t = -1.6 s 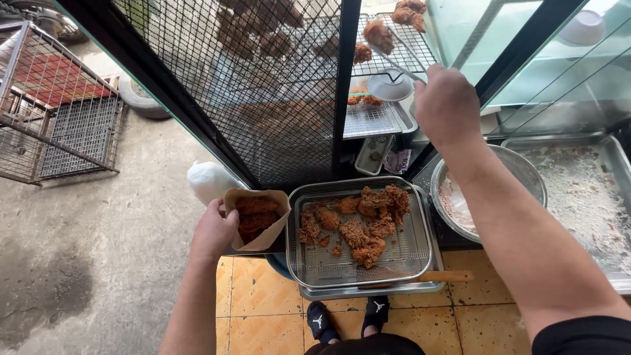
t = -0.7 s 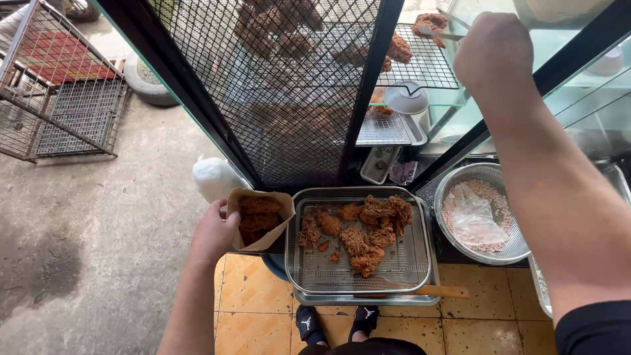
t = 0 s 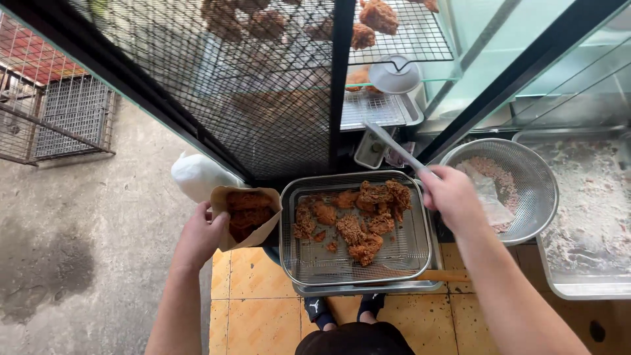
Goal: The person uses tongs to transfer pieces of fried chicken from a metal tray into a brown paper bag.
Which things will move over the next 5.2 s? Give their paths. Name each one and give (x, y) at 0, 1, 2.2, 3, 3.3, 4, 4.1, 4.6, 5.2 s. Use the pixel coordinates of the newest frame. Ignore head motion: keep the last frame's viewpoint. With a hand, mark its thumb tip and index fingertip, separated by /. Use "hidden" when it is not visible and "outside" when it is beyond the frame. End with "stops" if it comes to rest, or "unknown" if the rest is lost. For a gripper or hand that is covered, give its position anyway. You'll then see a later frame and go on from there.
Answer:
metal tongs: (399, 150) (381, 117) (386, 200) (276, 203) (299, 196) (388, 110) (385, 106) (383, 124) (385, 121)
fried chicken wing: (357, 80) (355, 84) (311, 185) (239, 223) (244, 216) stops
small fried chicken piece: (375, 88) (375, 88) (375, 88) (375, 88) (375, 88) (375, 88) (375, 88) (362, 97) (367, 100)
left hand: (226, 214)/(213, 202) (227, 214)/(214, 205) (233, 231)/(221, 204) (224, 230)/(220, 202) (225, 228)/(215, 200) stops
right hand: (422, 173)/(418, 179) (397, 136)/(393, 141) (426, 220)/(415, 211) (301, 197)/(300, 189) (331, 198)/(332, 186) (397, 113)/(390, 120) (397, 107)/(390, 113) (402, 148)/(394, 152) (401, 144)/(395, 145)

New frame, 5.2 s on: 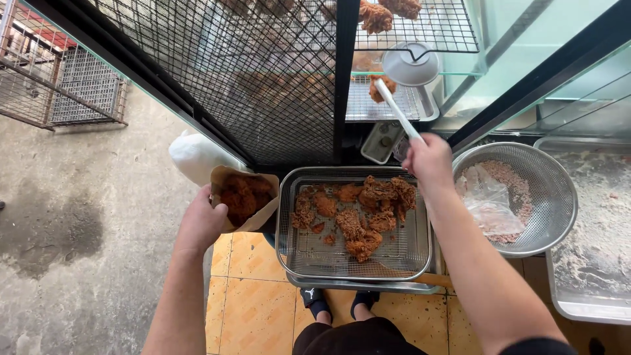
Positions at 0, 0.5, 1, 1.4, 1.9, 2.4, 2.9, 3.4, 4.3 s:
metal tongs: (399, 112) (396, 97) hidden hidden hidden (428, 111) (423, 175) (376, 187) (280, 202)
small fried chicken piece: (381, 88) (365, 78) hidden hidden hidden hidden hidden hidden hidden
fried chicken drumstick: hidden hidden hidden hidden hidden (397, 80) (373, 146) (321, 176) (238, 209)
left hand: (221, 208)/(216, 185) (223, 207)/(213, 182) (219, 212)/(215, 183) (223, 210)/(213, 184) (221, 214)/(214, 185) (226, 210)/(221, 184) (231, 225)/(217, 180) (239, 232)/(205, 181) (217, 217)/(201, 179)
right hand: (414, 138)/(408, 139) (407, 114)/(405, 122) (422, 68)/(414, 77) (435, 49)/(418, 63) (440, 52)/(426, 64) (434, 136)/(430, 134) (455, 217)/(444, 209) (414, 227)/(406, 214) (308, 211)/(305, 210)

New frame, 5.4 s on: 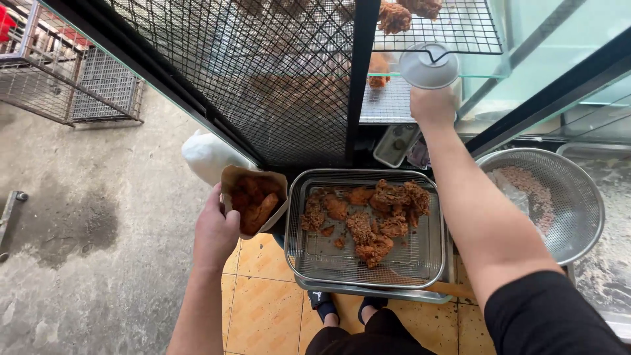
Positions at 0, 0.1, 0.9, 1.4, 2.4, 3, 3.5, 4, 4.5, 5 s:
metal tongs: hidden hidden hidden (422, 88) (422, 181) (387, 92) (418, 96) (412, 87) (406, 78) (400, 69)
right hand: (418, 86)/(419, 85) (411, 74)/(416, 61) (414, 75)/(422, 61) (426, 98)/(433, 105) (432, 215)/(436, 206) (395, 111)/(405, 106) (421, 112)/(432, 112) (427, 93)/(434, 91) (432, 65)/(433, 50) (406, 75)/(410, 85)

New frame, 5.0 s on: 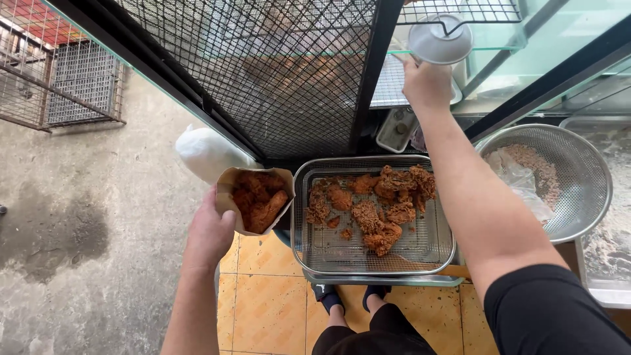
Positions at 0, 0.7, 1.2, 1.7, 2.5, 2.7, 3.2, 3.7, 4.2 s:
metal tongs: (399, 53) (452, 229) (429, 254) (416, 243) (442, 224) (437, 228) (437, 235) (378, 218) (364, 206)
brown paper bag: (255, 199) (253, 192) (251, 187) (247, 179) (250, 180) (249, 180) (253, 183) stops
fried chicken drumstick: (267, 211) (267, 206) (264, 199) (259, 190) (264, 188) (263, 188) (267, 193) stops
large fried chicken piece: (382, 238) (382, 238) (382, 238) (376, 231) (400, 211) (397, 213) (393, 216) (394, 223) (394, 223)
left hand: (228, 214)/(219, 182) (230, 206)/(224, 174) (231, 203)/(215, 172) (229, 202)/(206, 178) (230, 207)/(207, 182) (231, 206)/(212, 180) (239, 206)/(222, 182) (237, 209)/(222, 183) (235, 208)/(216, 181)
right hand: (406, 59)/(410, 70) (476, 257)/(484, 245) (451, 273)/(459, 268) (443, 264)/(445, 268) (478, 248)/(470, 250) (470, 249)/(464, 250) (462, 254)/(465, 247) (398, 238)/(405, 225) (386, 220)/(394, 222)

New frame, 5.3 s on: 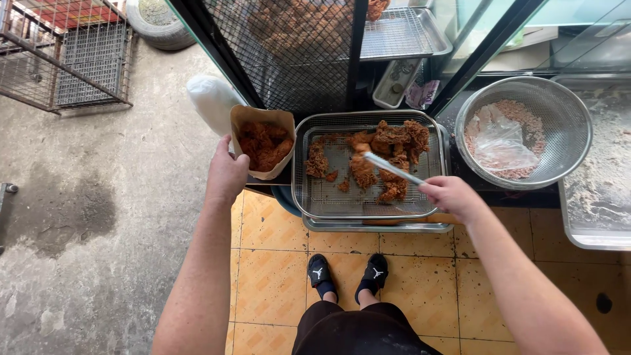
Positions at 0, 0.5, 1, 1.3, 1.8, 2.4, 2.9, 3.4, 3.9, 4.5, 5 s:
metal tongs: (394, 170) (416, 154) (425, 168) (428, 167) (439, 155) (410, 166) (411, 190) (390, 200) (418, 187) (424, 149) (434, 87)
small oval fried chicken piece: (361, 155) (342, 161) stops
flat fried chicken piece: (390, 135) (390, 135) (383, 146) (392, 147) (399, 142) stops
left hand: (243, 160)/(226, 135) (240, 159)/(227, 135) (238, 160)/(223, 138) (239, 162)/(223, 139) (251, 163)/(225, 143) (263, 166)/(230, 148) (262, 163)/(233, 144) (261, 159)/(232, 137) (263, 152)/(233, 130) (258, 145)/(224, 119) (254, 145)/(215, 129)
right hand: (421, 186)/(416, 190) (435, 173)/(442, 163) (461, 183)/(451, 186) (459, 182)/(450, 185) (458, 174)/(463, 166) (432, 183)/(436, 173) (440, 204)/(442, 190) (405, 220)/(414, 214) (440, 212)/(437, 220) (444, 174)/(434, 181) (455, 125)/(447, 134)

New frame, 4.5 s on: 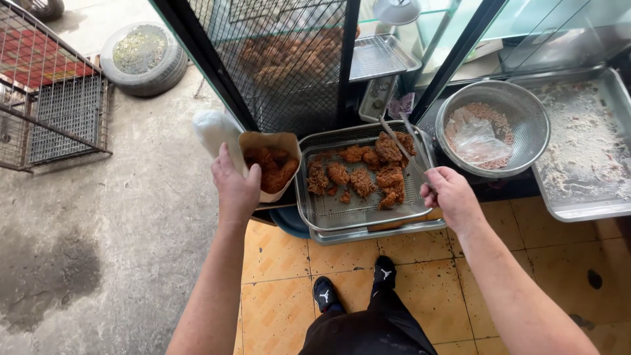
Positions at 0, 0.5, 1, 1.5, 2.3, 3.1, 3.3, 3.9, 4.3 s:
metal tongs: (409, 150) (409, 95) (378, 83) (358, 66) hidden hidden hidden (370, 46) (365, 53)
left hand: (257, 165)/(222, 145) (253, 166)/(212, 156) (252, 171)/(213, 166) (255, 170)/(216, 161) (255, 168)/(216, 159) (257, 170)/(220, 161) (257, 170)/(220, 161) (259, 169)/(223, 161) (260, 169)/(224, 158)
right hand: (430, 169)/(423, 177) (433, 126)/(427, 134) (393, 101)/(389, 111) (372, 79)/(378, 78) (377, 65)/(384, 58) (371, 49)/(370, 53) (372, 47)/(371, 52) (379, 54)/(385, 47) (374, 55)/(381, 35)

